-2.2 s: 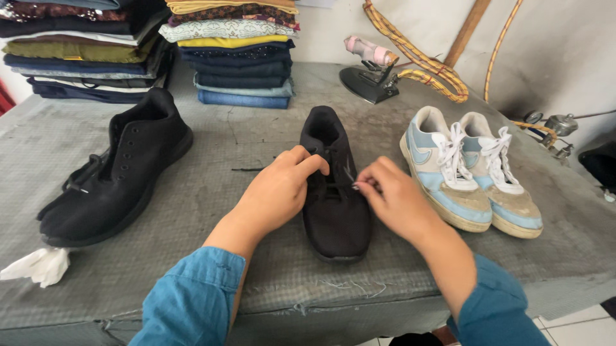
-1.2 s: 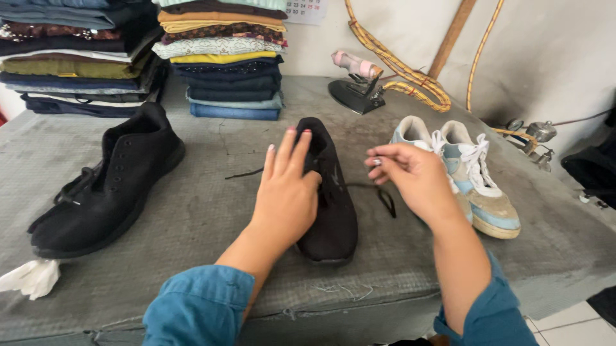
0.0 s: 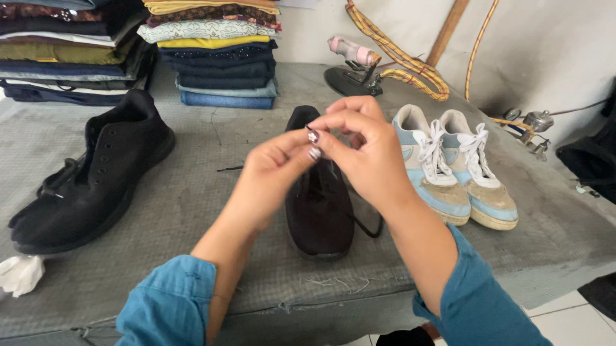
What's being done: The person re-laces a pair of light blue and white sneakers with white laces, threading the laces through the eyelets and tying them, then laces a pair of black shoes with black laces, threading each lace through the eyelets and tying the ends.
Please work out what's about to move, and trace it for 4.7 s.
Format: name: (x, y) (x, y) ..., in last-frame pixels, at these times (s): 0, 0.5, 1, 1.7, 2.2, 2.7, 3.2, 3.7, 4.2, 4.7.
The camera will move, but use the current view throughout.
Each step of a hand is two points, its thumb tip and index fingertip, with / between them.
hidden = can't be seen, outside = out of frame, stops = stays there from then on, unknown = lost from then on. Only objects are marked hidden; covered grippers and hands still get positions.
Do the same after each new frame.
black shoelace: (337, 183) (254, 177) (229, 190) (234, 189) (232, 189) (336, 173) (322, 182) (366, 166) (386, 167) (385, 163)
left hand: (315, 155)/(326, 135) (178, 92)/(175, 84) (310, 187)/(309, 190) (313, 184)/(315, 185) (315, 189)/(314, 185) (312, 189)/(311, 186) (303, 173)/(310, 177) (305, 173)/(312, 179) (308, 173)/(312, 178) (317, 184)/(313, 178)
right hand: (320, 140)/(317, 132) (317, 185)/(331, 175) (331, 180)/(330, 171) (334, 191)/(329, 178) (330, 188)/(328, 182) (373, 154)/(370, 152) (335, 182)/(339, 178) (444, 140)/(442, 144) (528, 147)/(519, 153) (518, 120)/(530, 119)

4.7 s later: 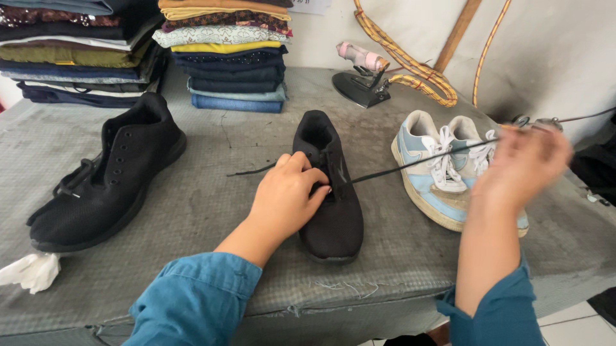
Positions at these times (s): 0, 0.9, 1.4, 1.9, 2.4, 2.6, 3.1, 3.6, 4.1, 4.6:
black shoelace: (395, 169) (330, 176) (331, 181) (325, 175) (306, 169) (285, 159) (262, 156) (260, 190) (310, 170) (365, 231)
left hand: (328, 189)/(324, 184) (325, 184)/(322, 180) (324, 183)/(322, 182) (314, 167)/(312, 166) (258, 139)/(262, 136) (184, 115)/(187, 114) (54, 124)/(72, 122) (182, 106)/(183, 109) (307, 152)/(309, 152) (326, 185)/(306, 170)
right hand: (532, 129)/(545, 129) (344, 179)/(339, 174) (336, 183)/(339, 167) (334, 192)/(342, 167) (337, 193)/(344, 168) (338, 192)/(345, 169) (339, 191)/(345, 168) (334, 183)/(337, 165) (325, 167)/(318, 159) (361, 156)/(359, 148)

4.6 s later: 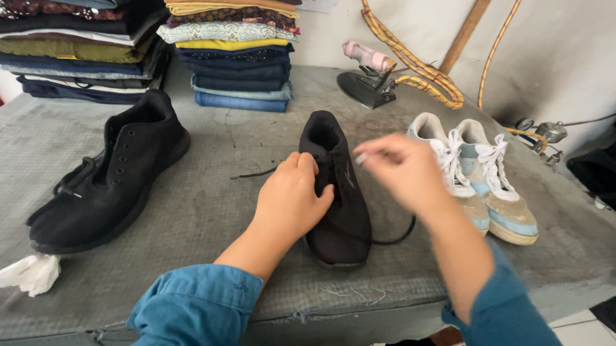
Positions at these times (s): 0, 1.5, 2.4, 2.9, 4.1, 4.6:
black shoelace: (371, 235) (324, 178) (322, 182) (311, 173) (282, 168) (278, 160)
left hand: (331, 189)/(312, 173) (316, 189)/(305, 183) (314, 184)/(308, 181) (284, 153)/(285, 155) (254, 166)/(258, 183) (110, 106)/(152, 127)
right hand: (367, 160)/(365, 151) (332, 182)/(332, 174) (327, 184)/(327, 178) (348, 176)/(332, 167) (360, 175)/(341, 163) (358, 175)/(341, 164)

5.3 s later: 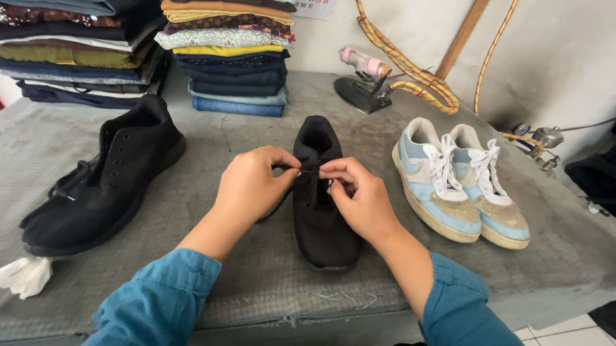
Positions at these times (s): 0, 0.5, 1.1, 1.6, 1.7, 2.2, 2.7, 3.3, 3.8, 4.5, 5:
black shoelace: (306, 173) (310, 176) (311, 177) (308, 185) (307, 185) (313, 183) (319, 177) (339, 176) (371, 159) (365, 191) (329, 166)
left hand: (295, 174)/(296, 167) (303, 175)/(303, 170) (300, 171)/(301, 169) (307, 170)/(306, 164) (307, 169)/(307, 167) (315, 169)/(305, 167) (320, 177)/(310, 167) (316, 186)/(300, 164) (317, 189)/(296, 166) (342, 169)/(340, 130) (290, 134)/(294, 124)
right hand: (332, 182)/(325, 169) (331, 182)/(324, 169) (330, 182)/(323, 169) (322, 174)/(326, 162) (323, 174)/(327, 162) (322, 174)/(330, 164) (325, 173)/(331, 163) (373, 187)/(364, 182) (497, 141)/(496, 137) (380, 158)/(375, 150) (339, 140)/(328, 142)

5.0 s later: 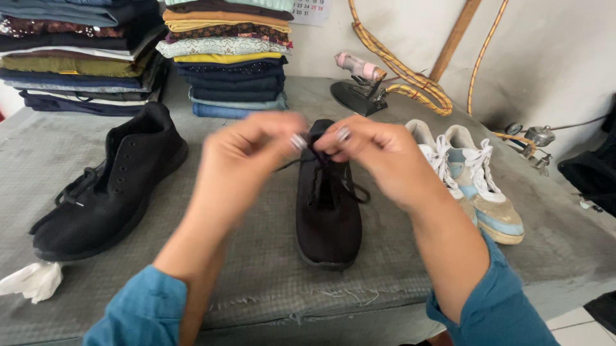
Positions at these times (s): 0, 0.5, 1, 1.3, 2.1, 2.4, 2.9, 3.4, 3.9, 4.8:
black shoelace: (332, 168) (284, 187) (337, 177) (343, 174) (336, 177) (350, 167) (382, 166) (381, 165) (344, 169) (341, 165)
left hand: (295, 138)/(298, 128) (280, 121)/(280, 116) (326, 179)/(326, 180) (329, 186)/(329, 181) (329, 174)/(329, 170) (327, 178)/(329, 171) (321, 176)/(328, 171) (327, 177)/(327, 171) (332, 171)/(333, 164) (332, 169)/(332, 160)
right hand: (341, 143)/(330, 145) (329, 176)/(340, 167) (347, 175)/(342, 169) (346, 173)/(343, 169) (343, 177)/(342, 173) (375, 156)/(375, 154) (500, 149)/(495, 152) (502, 147)/(516, 142) (350, 166)/(350, 159) (347, 161)/(347, 155)

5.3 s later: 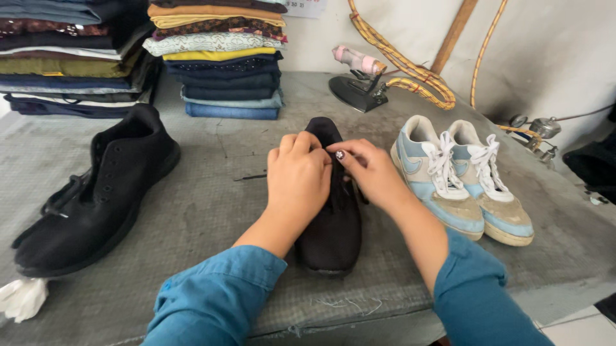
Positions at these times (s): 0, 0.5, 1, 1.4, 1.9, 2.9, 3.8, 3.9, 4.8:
black shoelace: (337, 168) (314, 153) (268, 155) (268, 186) (308, 154) (312, 167) (310, 166) (310, 167) (302, 156)
left hand: (328, 164)/(325, 163) (283, 135)/(282, 134) (139, 112)/(145, 113) (216, 110)/(216, 106) (300, 138)/(305, 121) (302, 166)/(310, 150) (298, 164)/(310, 151) (297, 161)/(309, 151) (293, 152)/(290, 150)
right hand: (339, 157)/(331, 150) (340, 168)/(333, 151) (338, 171)/(333, 155) (321, 161)/(311, 142) (334, 135)/(322, 133) (319, 165)/(317, 158) (317, 164)/(314, 155) (317, 163)/(314, 155) (304, 180)/(307, 148)

